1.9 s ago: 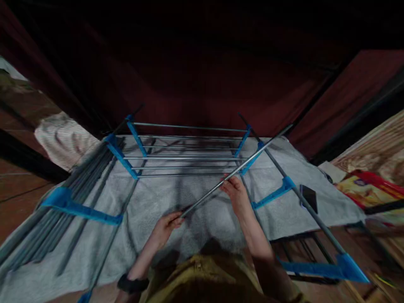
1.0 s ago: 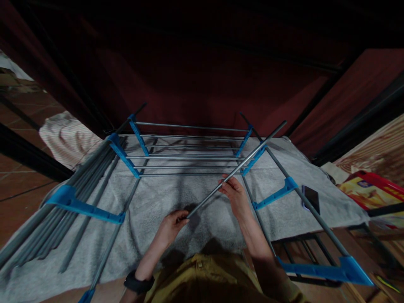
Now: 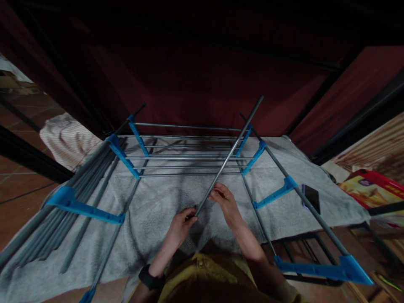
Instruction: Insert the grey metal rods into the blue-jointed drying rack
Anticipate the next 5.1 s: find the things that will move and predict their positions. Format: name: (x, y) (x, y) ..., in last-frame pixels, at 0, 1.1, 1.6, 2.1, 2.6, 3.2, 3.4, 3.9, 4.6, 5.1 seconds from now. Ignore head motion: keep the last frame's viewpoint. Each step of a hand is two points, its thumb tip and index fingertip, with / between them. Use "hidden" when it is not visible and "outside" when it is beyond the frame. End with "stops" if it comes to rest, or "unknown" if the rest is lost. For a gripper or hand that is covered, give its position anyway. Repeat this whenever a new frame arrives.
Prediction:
grey metal rod: (226, 162) (233, 142) (169, 151) (175, 188) (178, 193) (177, 193) (181, 194) (185, 193) (192, 194) (195, 195)
left hand: (197, 218)/(199, 215) (194, 209)/(195, 207) (192, 196)/(192, 191) (189, 193)/(188, 187) (183, 194)/(182, 191) (181, 195)/(178, 192) (182, 194)/(180, 192) (177, 193)/(177, 192) (151, 194)/(153, 195) (154, 198)/(153, 198)
right hand: (212, 192)/(212, 187) (219, 185)/(218, 177) (220, 195)/(213, 185) (223, 203)/(211, 195) (226, 199)/(218, 193) unknown

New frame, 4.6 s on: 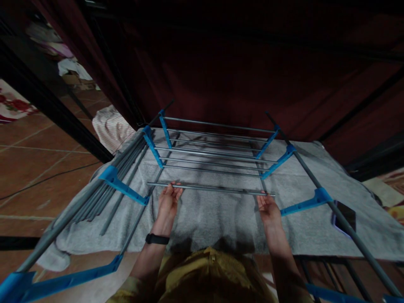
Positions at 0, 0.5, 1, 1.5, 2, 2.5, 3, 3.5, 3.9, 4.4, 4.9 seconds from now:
grey metal rod: (209, 189) (212, 191) (216, 190) (217, 190) (216, 189) (210, 191) (204, 187) (194, 181) (187, 180) (176, 177) (163, 166)
left hand: (173, 183)/(174, 184) (174, 187)/(174, 187) (161, 192)/(157, 188) (160, 195)/(158, 192) (161, 192)/(158, 196) (167, 184)/(167, 187) (180, 182)/(178, 180) (171, 175)/(168, 170) (179, 177)/(176, 171) (191, 182)/(186, 175) (200, 188)/(195, 179)
right hand: (266, 195)/(267, 195) (258, 193)/(261, 194) (259, 191)/(263, 191) (259, 187)/(263, 188) (258, 187)/(262, 187) (254, 196)/(258, 194) (251, 196)/(254, 194) (255, 198)/(257, 197) (249, 200)/(252, 198) (241, 203)/(243, 201) (230, 207)/(230, 205)

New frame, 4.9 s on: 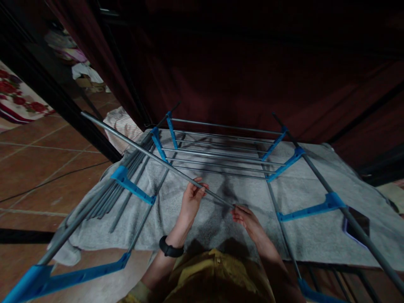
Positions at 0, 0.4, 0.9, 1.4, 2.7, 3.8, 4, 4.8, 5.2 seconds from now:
grey metal rod: (170, 167) (167, 154) (182, 140) (217, 144) (211, 194) (217, 197) stops
left hand: (206, 189)/(202, 180) (212, 195)/(208, 186) (209, 198)/(208, 190) (194, 197)/(197, 189) (181, 206)/(188, 201) (189, 200)/(194, 200) (187, 199)/(193, 197) (183, 195)/(189, 191) (183, 195)/(188, 191)
right hand: (236, 209)/(236, 207) (225, 212)/(224, 211) (220, 216)/(216, 213) (228, 206)/(226, 205) (256, 184)/(257, 183) (259, 196)/(260, 197) (258, 197)/(260, 198) (255, 201)/(256, 202) (256, 201)/(257, 203)

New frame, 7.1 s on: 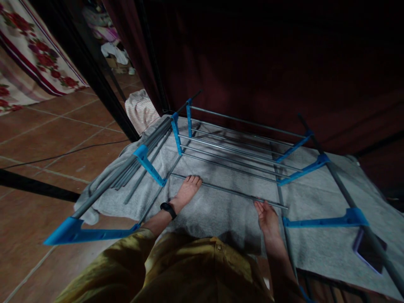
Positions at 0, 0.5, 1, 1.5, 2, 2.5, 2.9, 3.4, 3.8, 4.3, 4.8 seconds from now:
grey metal rod: (225, 190) (223, 189) (225, 186) (225, 187) (228, 188) (224, 189) (225, 188) (226, 185) (226, 183) (223, 181) (224, 179)
left hand: (197, 185)/(201, 183) (192, 182)/(196, 179) (186, 175)/(184, 171) (181, 178)/(184, 173) (184, 179)/(187, 175) (186, 179)/(188, 177) (185, 179)/(188, 177) (183, 172)/(181, 168) (183, 173)/(176, 169) (180, 172)/(172, 171) (179, 171)/(177, 170)
right hand: (263, 203)/(265, 205) (264, 203)/(266, 205) (267, 201)/(267, 205) (265, 202)/(267, 203) (268, 202)/(269, 202) (267, 204)/(269, 203) (268, 204)/(269, 204) (270, 199)/(269, 201) (270, 198)/(272, 202) (277, 192)/(279, 197) (282, 188)/(285, 194)

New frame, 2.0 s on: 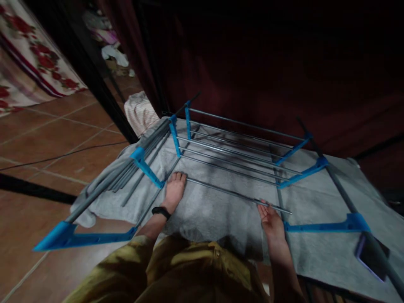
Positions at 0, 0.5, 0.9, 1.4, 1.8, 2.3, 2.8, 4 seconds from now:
grey metal rod: (226, 191) (223, 192) (223, 192) (224, 188) (224, 186) (221, 184) (222, 182) (217, 180)
left hand: (181, 182)/(185, 178) (184, 182)/(186, 180) (183, 182)/(186, 180) (181, 175)/(178, 171) (181, 176)/(174, 172) (177, 175)/(169, 174) (177, 174)/(174, 173) (196, 170)/(192, 166)
right hand: (267, 206)/(268, 206) (266, 208)/(268, 206) (266, 208)/(267, 207) (268, 203)/(267, 204) (269, 202)/(270, 205) (276, 195)/(278, 201) (281, 191)/(283, 198) (273, 202)/(274, 202)

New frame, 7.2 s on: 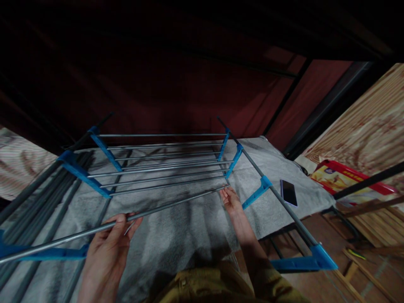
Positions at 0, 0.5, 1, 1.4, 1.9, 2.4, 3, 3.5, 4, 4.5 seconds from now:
grey metal rod: (150, 211) (165, 207) (171, 204) (172, 205) (174, 208) (177, 208) (177, 208) (177, 205) (179, 205) (179, 208)
left hand: (129, 215)/(126, 218) (138, 208)/(135, 212) (104, 219)/(105, 219) (102, 220)/(100, 226) (120, 220)/(117, 222) (133, 218)/(128, 221) (136, 218)/(129, 223) (132, 221)/(133, 220) (139, 222)/(141, 221) (152, 221)/(157, 212)
right hand: (224, 189)/(228, 187) (227, 190)/(230, 190) (230, 192)/(232, 192) (230, 193)/(231, 192) (225, 196)/(228, 195) (220, 200)/(222, 199) (219, 198)/(222, 199) (220, 195)/(221, 196) stops

